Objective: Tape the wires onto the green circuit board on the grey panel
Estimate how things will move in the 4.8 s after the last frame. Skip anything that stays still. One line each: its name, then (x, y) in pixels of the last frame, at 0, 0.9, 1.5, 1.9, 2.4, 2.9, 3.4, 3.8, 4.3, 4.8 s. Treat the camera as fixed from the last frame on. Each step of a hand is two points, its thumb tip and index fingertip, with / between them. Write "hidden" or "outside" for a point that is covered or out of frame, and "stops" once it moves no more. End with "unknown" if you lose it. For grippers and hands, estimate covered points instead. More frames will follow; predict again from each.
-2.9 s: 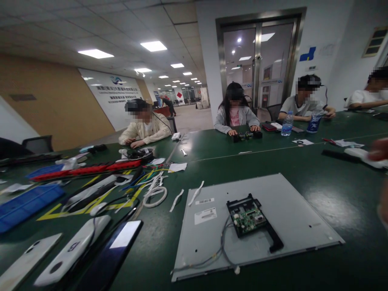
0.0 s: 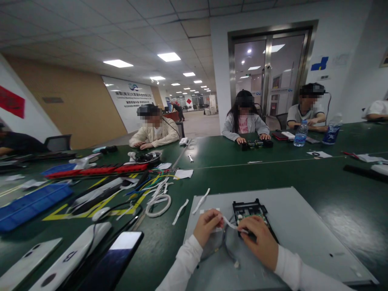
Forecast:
white tape strip: (231, 225) (227, 234) (227, 236) (227, 237) stops
left hand: (222, 216)/(223, 221) (220, 220)/(220, 226) (218, 224)/(218, 228) (218, 225)/(218, 228) (218, 226)/(217, 229) (219, 227)/(217, 229) (219, 227)/(216, 227) (217, 224)/(215, 227) stops
right hand: (245, 233)/(239, 232) (240, 244)/(236, 248) (240, 243)/(237, 245) (240, 244)/(238, 246) (240, 246)/(237, 247) (239, 247)/(237, 249) (240, 247)/(236, 248) (241, 248)/(235, 248) (242, 252)/(233, 249) (249, 252)/(239, 256)

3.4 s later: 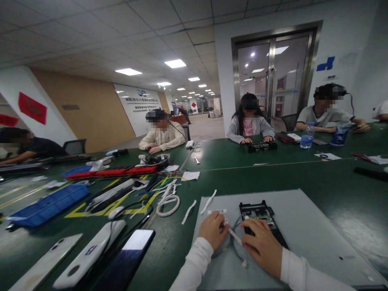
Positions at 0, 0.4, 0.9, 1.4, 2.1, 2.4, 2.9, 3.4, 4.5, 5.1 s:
white tape strip: (189, 211) (189, 211) (189, 211) (189, 211) (189, 211) (189, 211) (190, 210) (190, 209) (223, 205) (284, 239)
left hand: (226, 226)/(224, 226) (225, 223)/(223, 226) (224, 222)/(223, 225) (224, 222)/(222, 224) (220, 220)/(222, 221) (216, 217)/(219, 215) (190, 213)/(187, 207) (188, 215)/(186, 208) (219, 212)/(221, 207) (274, 247)/(282, 240)
right hand: (248, 245)/(244, 246) (249, 246)/(243, 246) (249, 250)/(241, 246) (256, 250)/(247, 253) (255, 249)/(249, 253) (254, 249)/(247, 252) (253, 248)/(245, 252) (253, 249)/(245, 251) (260, 230)/(252, 219) (295, 240)/(287, 230)

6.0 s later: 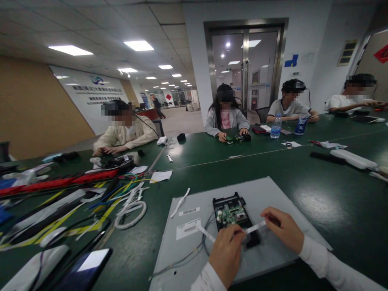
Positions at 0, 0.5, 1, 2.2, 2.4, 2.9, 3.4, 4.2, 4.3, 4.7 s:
left hand: (240, 242)/(248, 237) (240, 245)/(248, 240) (241, 248)/(249, 243) (241, 249)/(249, 242) (241, 249)/(248, 242) (240, 249)/(247, 243) (239, 248)/(246, 244) (239, 248)/(244, 246) (239, 248)/(245, 244) (242, 251)/(247, 242)
right hand: (267, 222)/(263, 220) (266, 225)/(261, 222) (265, 228)/(260, 228) (266, 230)/(258, 230) (269, 228)/(258, 228) (271, 229)/(260, 231) (271, 227)/(263, 231) (272, 228)/(266, 234) (272, 229)/(266, 234) (271, 232)/(258, 233)

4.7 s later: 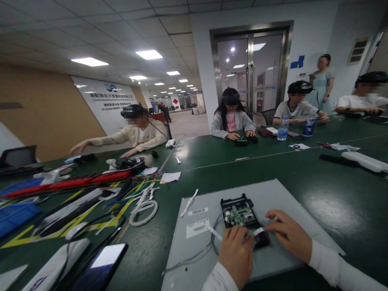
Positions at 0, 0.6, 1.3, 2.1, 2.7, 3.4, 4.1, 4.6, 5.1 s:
white tape strip: (215, 234) (215, 234) (215, 234) (215, 234) (215, 234) (215, 234) (215, 234) (215, 234) (207, 242)
white tape strip: (259, 230) (259, 231) (259, 231) (260, 231) (260, 231) (260, 230) (255, 239) stops
left hand: (251, 249)/(255, 241) (251, 249)/(255, 243) (250, 249)/(253, 246) (249, 248)/(251, 247) (249, 248)/(252, 247) (256, 255)/(258, 239) (236, 251)/(241, 236) (206, 246)/(215, 228) (202, 249)/(211, 229)
right hand: (279, 232)/(267, 233) (278, 232)/(268, 234) (279, 230)/(272, 233) (280, 228)/(273, 231) (280, 230)/(269, 231) (280, 229)/(269, 227) (278, 228)/(268, 225) (249, 258)/(234, 249) (233, 252)/(217, 247)

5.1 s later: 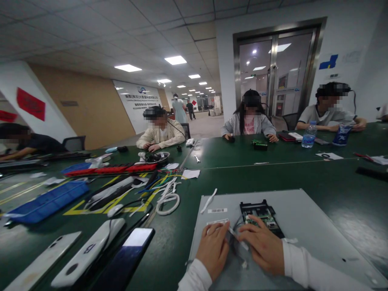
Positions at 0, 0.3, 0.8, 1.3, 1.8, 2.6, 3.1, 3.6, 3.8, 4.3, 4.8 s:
white tape strip: (209, 200) (209, 200) (209, 200) (209, 200) (213, 195) (212, 192) (233, 195) (242, 198) (244, 200) (246, 200) (246, 208)
left hand: (224, 243)/(233, 225) (223, 241)/(232, 223) (223, 240)/(231, 223) (220, 236)/(226, 221) (210, 202)/(208, 195) (207, 201)/(209, 198) (226, 201)/(230, 195) (234, 205)/(238, 198) (236, 207)/(240, 200) (235, 206)/(240, 202) (235, 214)/(243, 212)
right hand: (256, 252)/(239, 244) (261, 253)/(245, 248) (260, 251)/(253, 255) (258, 252)/(249, 253) (257, 252)/(245, 250) (275, 192)/(273, 187) (277, 198)/(276, 193) (250, 195)/(250, 196) (249, 199)/(250, 199) (253, 194)/(254, 198) (251, 200)/(254, 202)

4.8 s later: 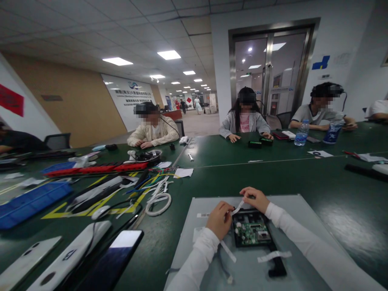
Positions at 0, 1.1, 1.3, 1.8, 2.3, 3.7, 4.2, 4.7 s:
left hand: (227, 215)/(235, 212) (226, 218)/(233, 216) (227, 218)/(233, 216) (226, 218)/(233, 216) (225, 218)/(231, 215) (226, 222)/(229, 216) (225, 226)/(231, 219) (224, 225)/(230, 217)

